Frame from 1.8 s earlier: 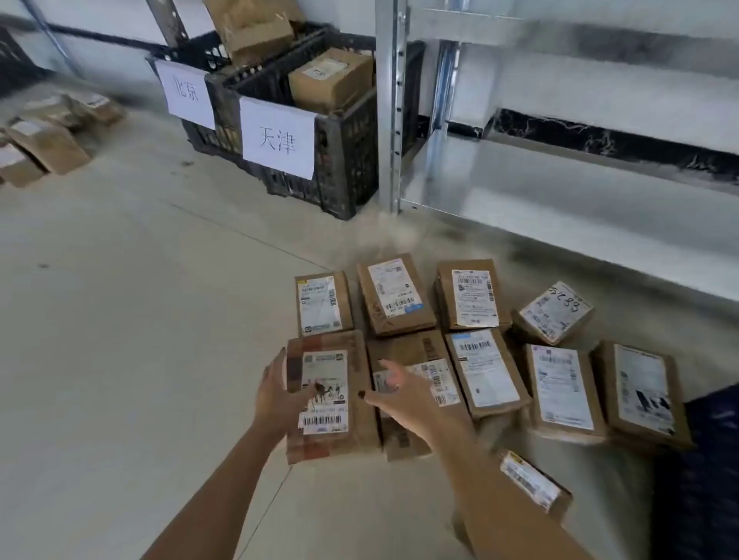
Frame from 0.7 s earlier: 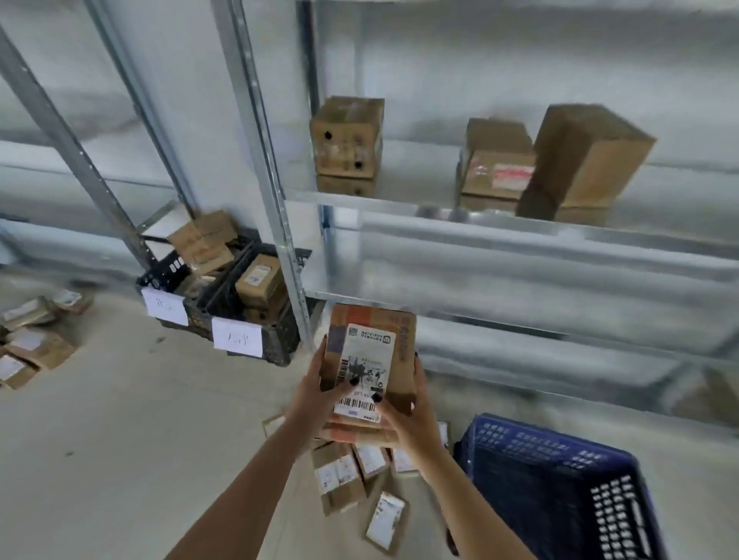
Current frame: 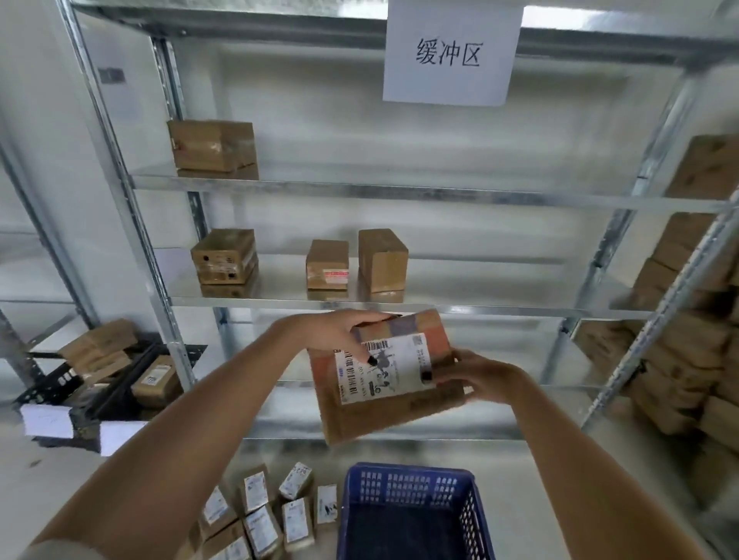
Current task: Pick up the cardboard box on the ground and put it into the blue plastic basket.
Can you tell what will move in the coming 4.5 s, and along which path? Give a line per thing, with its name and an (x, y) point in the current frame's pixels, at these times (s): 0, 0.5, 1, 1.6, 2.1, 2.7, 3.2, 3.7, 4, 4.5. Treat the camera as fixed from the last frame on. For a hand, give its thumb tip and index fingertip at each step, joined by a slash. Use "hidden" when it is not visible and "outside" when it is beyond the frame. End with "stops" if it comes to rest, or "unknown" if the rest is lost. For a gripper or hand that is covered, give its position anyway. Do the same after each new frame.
flat cardboard box with orange tape: (387, 373) (466, 382) (414, 446) (380, 527) (372, 521) (366, 517) stops
left hand: (371, 363)/(392, 315) (466, 403)/(410, 372) (410, 457)/(391, 436) (371, 524)/(355, 516) (367, 527)/(360, 504) (349, 507)/(346, 489) (262, 411)/(250, 395) (231, 401)/(216, 383) (207, 446)/(200, 438) (178, 530)/(175, 508)
right hand: (421, 379)/(417, 354) (455, 428)/(458, 417) (422, 452)/(425, 444) (389, 534)/(398, 527) (376, 523)/(382, 517) (363, 507)/(369, 488) (289, 409)/(295, 375) (251, 398)/(258, 362) (224, 443)/(232, 409) (196, 536)/(215, 504)

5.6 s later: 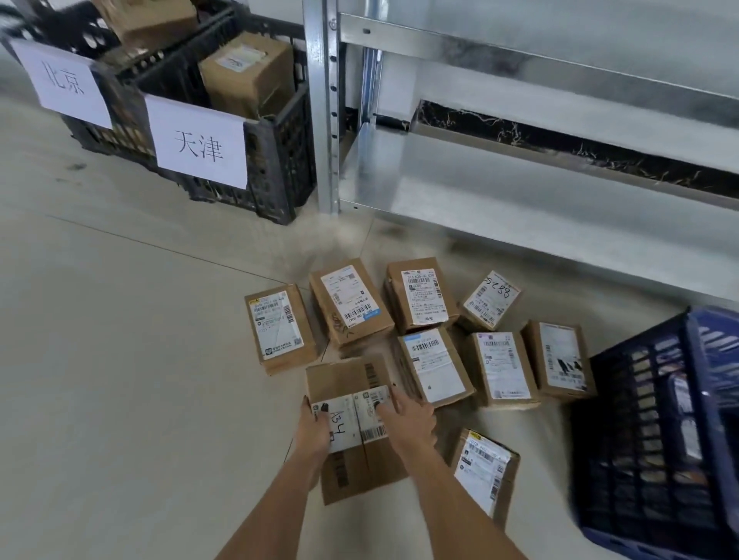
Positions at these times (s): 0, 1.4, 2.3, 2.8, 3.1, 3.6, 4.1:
cardboard box marked 134: (356, 427) hidden outside (731, 409) (732, 402) outside outside

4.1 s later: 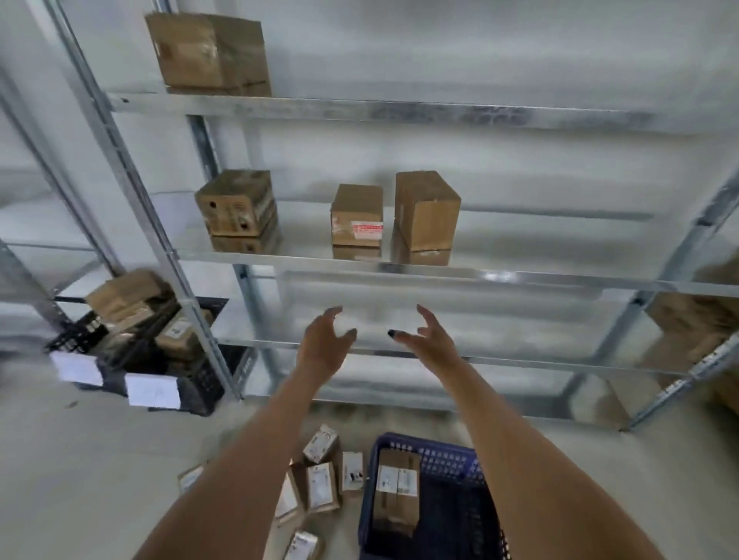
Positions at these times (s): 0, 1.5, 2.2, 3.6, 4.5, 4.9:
cardboard box with blue-marked label: (239, 465) (239, 465) (237, 465) (362, 446) (489, 446) (465, 490)
left hand: (354, 329)/(340, 306) (135, 430)/(139, 421) (225, 470)/(218, 470) (342, 432)/(341, 422) (483, 426)/(470, 414) (457, 480)/(445, 464)
right hand: (390, 332)/(416, 305) (163, 422)/(198, 398) (236, 463)/(253, 449) (360, 448)/(374, 437) (501, 447)/(510, 436) (471, 489)/(482, 480)

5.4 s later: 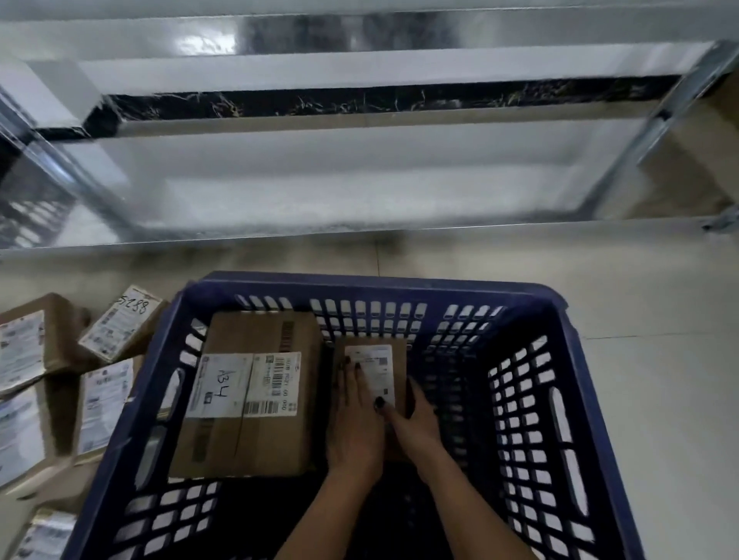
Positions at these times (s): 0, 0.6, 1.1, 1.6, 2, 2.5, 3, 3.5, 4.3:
cardboard box with blue-marked label: (371, 393) (360, 391) (357, 400) stops
left hand: (375, 400)/(349, 358) (350, 401)/(346, 357) unknown
right hand: (378, 403)/(394, 375) (357, 409)/(397, 366) unknown

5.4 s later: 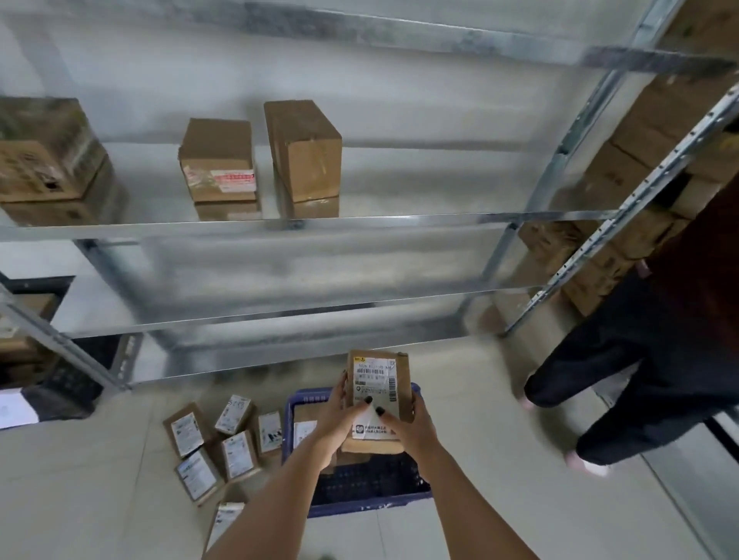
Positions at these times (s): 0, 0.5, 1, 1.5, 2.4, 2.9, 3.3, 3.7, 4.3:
small cardboard box with yellow-cornered label: (378, 401) (414, 403) (392, 434) (381, 427) stops
left hand: (375, 403)/(358, 372) (412, 402)/(400, 385) (387, 434)/(375, 423) (383, 452)/(380, 436) (358, 341)/(350, 320) (308, 397)/(298, 383) (179, 517)/(173, 493) outside/(49, 530) (36, 519)/(37, 495)
right hand: (372, 414)/(394, 392) (410, 413)/(426, 394) (392, 440)/(403, 426) (382, 434)/(390, 421) (368, 352)/(386, 330) (304, 405)/(323, 379) (239, 497)/(272, 445) (88, 538)/(145, 480) (81, 518)/(137, 465)

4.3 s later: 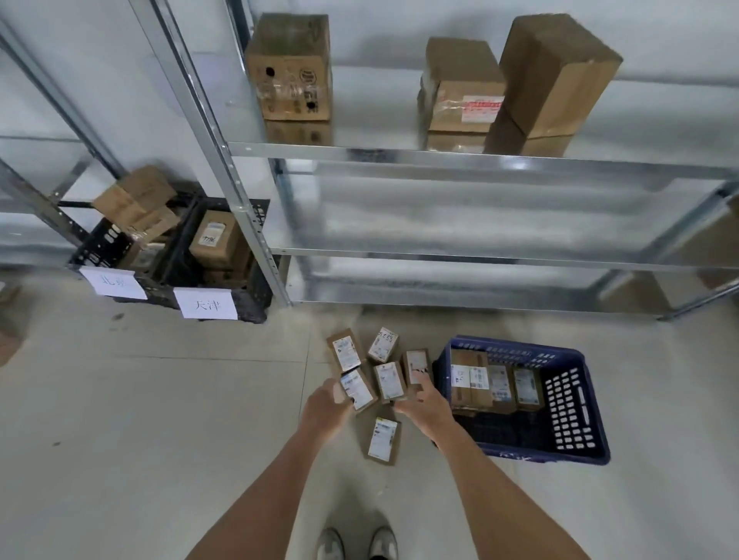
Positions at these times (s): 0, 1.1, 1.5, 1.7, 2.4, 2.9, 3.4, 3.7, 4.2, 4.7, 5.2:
cardboard box with white barcode label: (345, 351) (345, 352) (345, 348) (354, 334) (617, 257) outside outside (708, 351) (581, 372) (513, 384) (511, 375)
left hand: (352, 397)/(338, 378) (342, 358)/(336, 350) (340, 354)/(327, 340) (351, 339)/(340, 321) (622, 260)/(597, 215) outside outside/(731, 324) (738, 349)/(683, 316) (586, 375)/(557, 355) (514, 386)/(496, 371) (508, 376)/(502, 358)
right hand: (391, 405)/(412, 372) (348, 355)/(357, 347) (345, 356)/(358, 345) (353, 340)/(369, 328) (624, 267)/(659, 242) outside outside (722, 367)/(718, 333) (592, 381)/(595, 357) (520, 391)/(528, 376) (514, 382)/(524, 367)

